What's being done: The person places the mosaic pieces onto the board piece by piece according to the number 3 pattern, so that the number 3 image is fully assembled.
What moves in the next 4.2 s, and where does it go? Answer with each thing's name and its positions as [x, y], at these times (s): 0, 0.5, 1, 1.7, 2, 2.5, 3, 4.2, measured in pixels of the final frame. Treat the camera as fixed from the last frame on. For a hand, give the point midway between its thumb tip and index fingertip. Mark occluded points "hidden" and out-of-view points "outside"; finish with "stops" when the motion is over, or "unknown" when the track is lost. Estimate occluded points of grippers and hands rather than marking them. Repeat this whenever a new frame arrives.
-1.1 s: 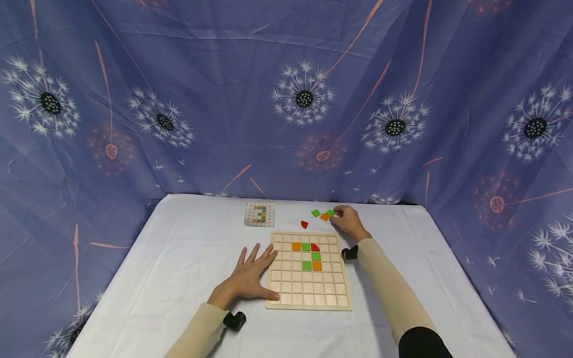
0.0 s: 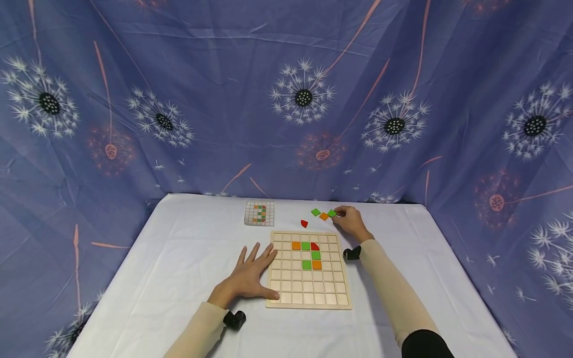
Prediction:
green square tile: [332, 213] [333, 217] [332, 223] [325, 237] [322, 243] [320, 254] [321, 267] [318, 276]
right hand: [334, 216] [335, 220] [334, 225] [327, 239] [324, 247] [322, 257] [324, 271] [320, 279]

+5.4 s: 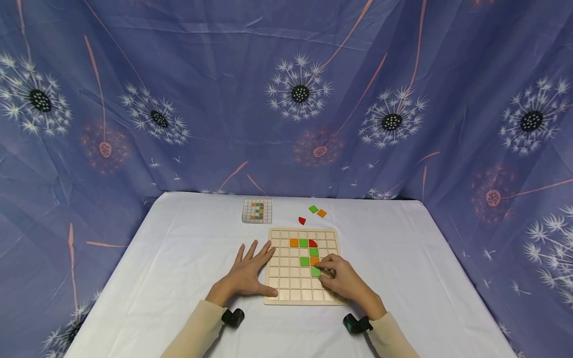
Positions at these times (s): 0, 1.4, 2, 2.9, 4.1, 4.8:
right hand: [318, 275] [316, 271] [315, 255] [306, 232] [304, 225] [303, 222]

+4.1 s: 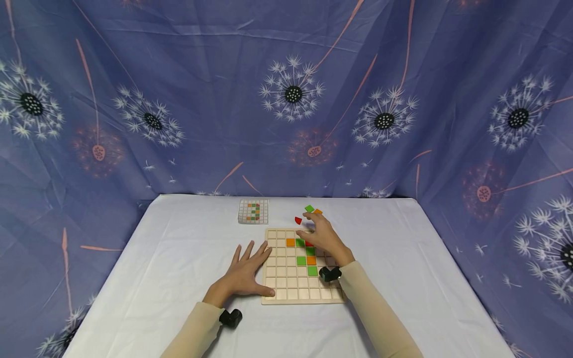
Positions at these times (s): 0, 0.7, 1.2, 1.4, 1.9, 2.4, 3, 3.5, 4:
red quarter-circle tile: [298, 221] [298, 221] [297, 220] [298, 219] [298, 219] [302, 220] [307, 224] [308, 235] [309, 254]
right hand: [300, 224] [299, 222] [298, 223] [297, 222] [298, 222] [302, 223] [307, 227] [306, 239] [309, 258]

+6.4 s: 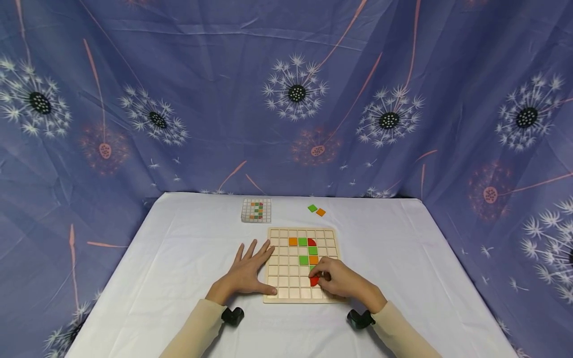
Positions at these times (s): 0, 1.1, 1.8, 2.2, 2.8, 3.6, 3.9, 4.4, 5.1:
right hand: [315, 283] [314, 283] [314, 283] [313, 283] [311, 259] [313, 218] [314, 207] [316, 205] [313, 209]

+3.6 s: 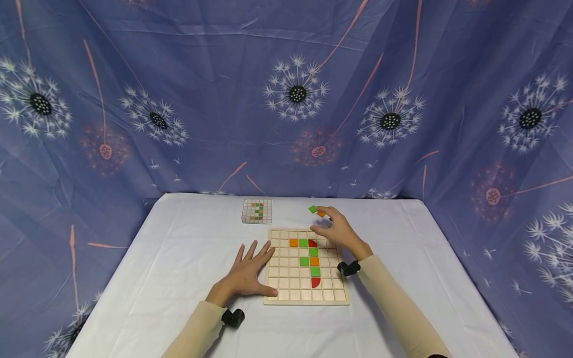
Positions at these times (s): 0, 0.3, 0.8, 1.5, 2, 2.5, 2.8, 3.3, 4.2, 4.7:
green square tile: [313, 209] [313, 209] [313, 209] [313, 209] [313, 210] [313, 211] [315, 211] [317, 217] [311, 256] [306, 275]
right hand: [313, 219] [314, 208] [316, 206] [314, 210] [313, 211] [313, 212] [316, 213] [317, 219] [311, 261] [306, 280]

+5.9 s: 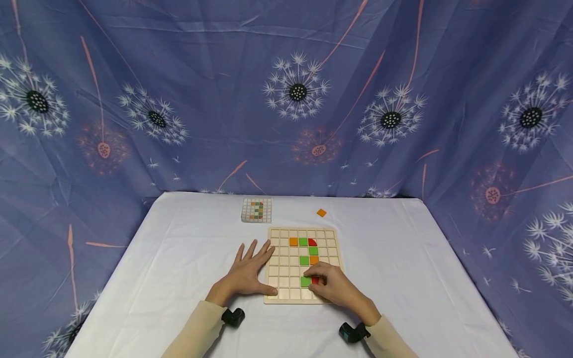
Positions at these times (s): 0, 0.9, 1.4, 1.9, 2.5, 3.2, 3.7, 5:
right hand: [306, 285] [305, 285] [305, 282] [308, 271] [314, 239] [320, 216] stops

